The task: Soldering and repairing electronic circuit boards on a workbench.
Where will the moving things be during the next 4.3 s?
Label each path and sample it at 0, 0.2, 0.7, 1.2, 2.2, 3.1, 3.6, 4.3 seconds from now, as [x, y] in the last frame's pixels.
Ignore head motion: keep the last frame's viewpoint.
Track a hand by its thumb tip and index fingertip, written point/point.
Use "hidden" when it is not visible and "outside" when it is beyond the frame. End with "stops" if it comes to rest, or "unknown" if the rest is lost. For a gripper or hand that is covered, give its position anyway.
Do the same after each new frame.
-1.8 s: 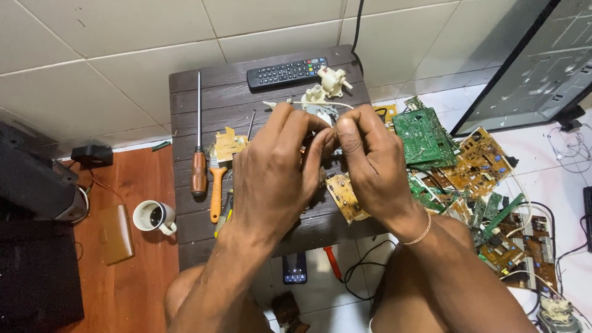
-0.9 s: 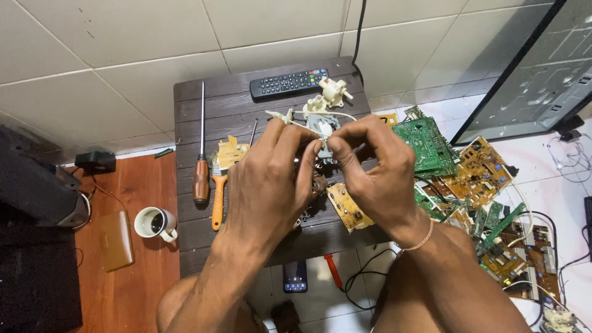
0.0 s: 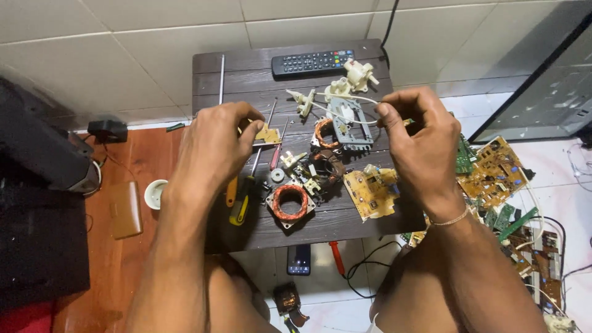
small tan circuit board fragment: [263, 135] [263, 135] [260, 129] [265, 131] [280, 132] [296, 132] stops
thin piece of solder wire: [376, 113] [369, 114] [328, 147] [330, 151] [330, 151] [330, 149] [329, 149] [347, 130]
left hand: [256, 127]/[258, 119] [248, 134]/[244, 118] [253, 138]/[245, 117] [250, 132]/[249, 116] [265, 131]/[268, 125] [273, 138]/[274, 129] [267, 136]/[269, 127] [257, 138]/[255, 130]
right hand: [379, 109]/[384, 103] [372, 114]/[379, 108] [341, 148]/[336, 141] [340, 154]/[335, 142] [341, 151]/[339, 143] [340, 152]/[339, 144] [339, 149]/[337, 143] [358, 132]/[359, 128]

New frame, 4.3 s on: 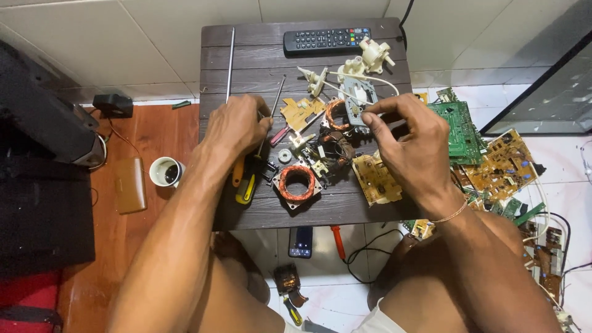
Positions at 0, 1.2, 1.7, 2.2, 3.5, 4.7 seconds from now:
yellow circuit board with blue component: [377, 178] [377, 178] [377, 178] [377, 178] [399, 169] [444, 127]
thin piece of solder wire: [361, 113] [346, 112] [354, 100] [383, 105] hidden hidden
left hand: [266, 119]/[263, 111] [306, 121]/[302, 106] [315, 114]/[313, 116] [284, 126]/[280, 129] [306, 119]/[307, 118] [360, 144]/[374, 132]
right hand: [372, 115]/[374, 112] [354, 110]/[358, 112] [362, 99]/[368, 102] [392, 107]/[396, 106] [388, 180]/[406, 140] [424, 118]/[430, 91]

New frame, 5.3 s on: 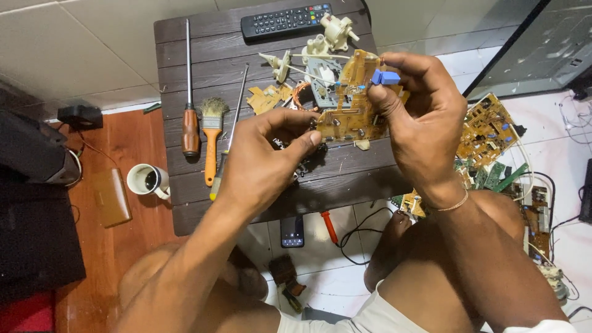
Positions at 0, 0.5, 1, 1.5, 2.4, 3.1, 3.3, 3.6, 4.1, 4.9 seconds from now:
yellow circuit board with blue component: [357, 104] [354, 101] [353, 104] [356, 112] [364, 151] [355, 163] [354, 165] stops
left hand: [316, 141]/[319, 119] [310, 135]/[311, 115] [311, 132]/[309, 115] [314, 130]/[313, 116] [278, 97]/[274, 96] [251, 124]/[248, 123] [247, 117]/[248, 121] [236, 115]/[232, 110] [250, 119]/[249, 120] [248, 117]/[242, 115]
right hand: [368, 91]/[386, 59] [366, 92]/[385, 65] [365, 94]/[385, 70] [368, 101]/[386, 81] [379, 148]/[386, 124] [368, 147]/[374, 131] [364, 145]/[367, 131] [360, 141]/[362, 130] [347, 133]/[345, 126] [360, 165]/[373, 139]

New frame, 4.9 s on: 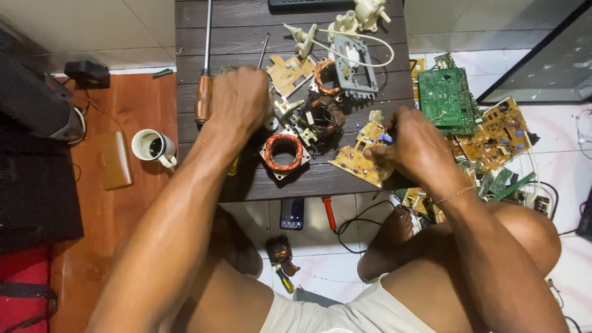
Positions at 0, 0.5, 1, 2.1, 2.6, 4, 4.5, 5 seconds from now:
yellow circuit board with blue component: [365, 155] [359, 176] [331, 149] stops
orange soldering iron: [329, 212] [329, 212] [329, 212] [329, 212] [329, 212] [372, 232] [421, 239] [520, 213]
thin piece of solder wire: hidden hidden hidden [335, 163] [288, 119] [318, 84] [325, 95] [323, 131]
copper coil stator with square frame: [283, 153] [283, 153] [279, 132] [270, 107] stops
dark motor coil assembly: [323, 114] [323, 114] [315, 101] [314, 86] stops
left hand: [263, 93]/[257, 90] [249, 181]/[259, 171] [264, 152]/[259, 142] [309, 195]/[331, 160] [282, 128]/[285, 110] [308, 95]/[315, 73] [313, 98]/[323, 92] [313, 133]/[314, 125]
right hand: [375, 155]/[391, 129] [353, 167]/[347, 150] [330, 147]/[332, 123] [354, 201]/[345, 189] [333, 230]/[323, 232] [417, 218]/[406, 212] [443, 234]/[422, 224] [537, 215]/[533, 202]

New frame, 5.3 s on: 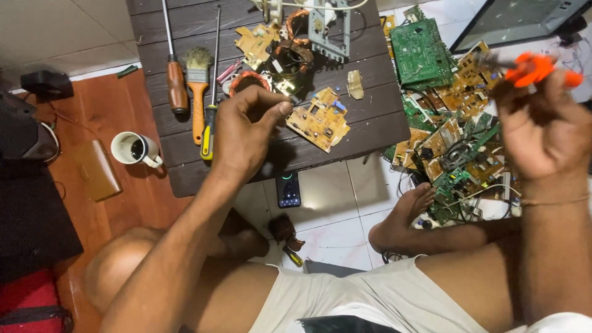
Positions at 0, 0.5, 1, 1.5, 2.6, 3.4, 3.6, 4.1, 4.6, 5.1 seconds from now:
orange soldering iron: [534, 70] [461, 42] [424, 54] [414, 62] [390, 72] [391, 73] [389, 75] stops
thin piece of solder wire: [294, 104] [296, 99] [312, 103] stops
left hand: [288, 109]/[286, 106] [288, 101]/[288, 101] [306, 108]/[300, 108] stops
right hand: [567, 78]/[548, 65] [479, 43]/[470, 38] [417, 62]/[426, 50] [401, 77]/[416, 61] [381, 89]/[394, 69] stops

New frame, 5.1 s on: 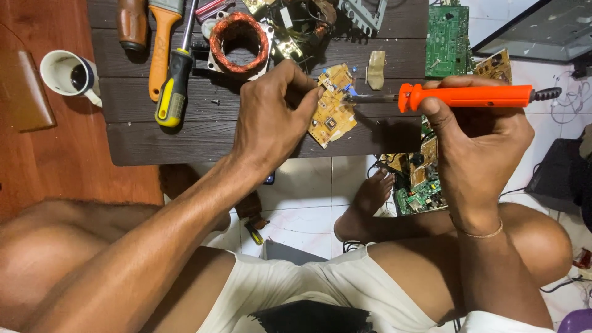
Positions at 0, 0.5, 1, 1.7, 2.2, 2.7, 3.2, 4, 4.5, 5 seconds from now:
orange soldering iron: [450, 97] [444, 98] [445, 99] [445, 99] [443, 99] [441, 102] [442, 101] [437, 106] stops
left hand: [313, 94]/[307, 96] [314, 94]/[310, 96] [318, 92]/[310, 97] [319, 91]/[310, 97] [321, 93]/[311, 98] [320, 92]/[311, 101] [323, 94]/[310, 103] [323, 87]/[313, 97] [319, 88]/[320, 79] [322, 88]/[319, 84]
right hand: [422, 99]/[447, 83] [417, 102]/[443, 83] [418, 102]/[443, 85] [416, 104]/[443, 86] [415, 102]/[442, 86] [414, 105]/[441, 88] [415, 105]/[444, 88] [408, 112]/[441, 91] stops

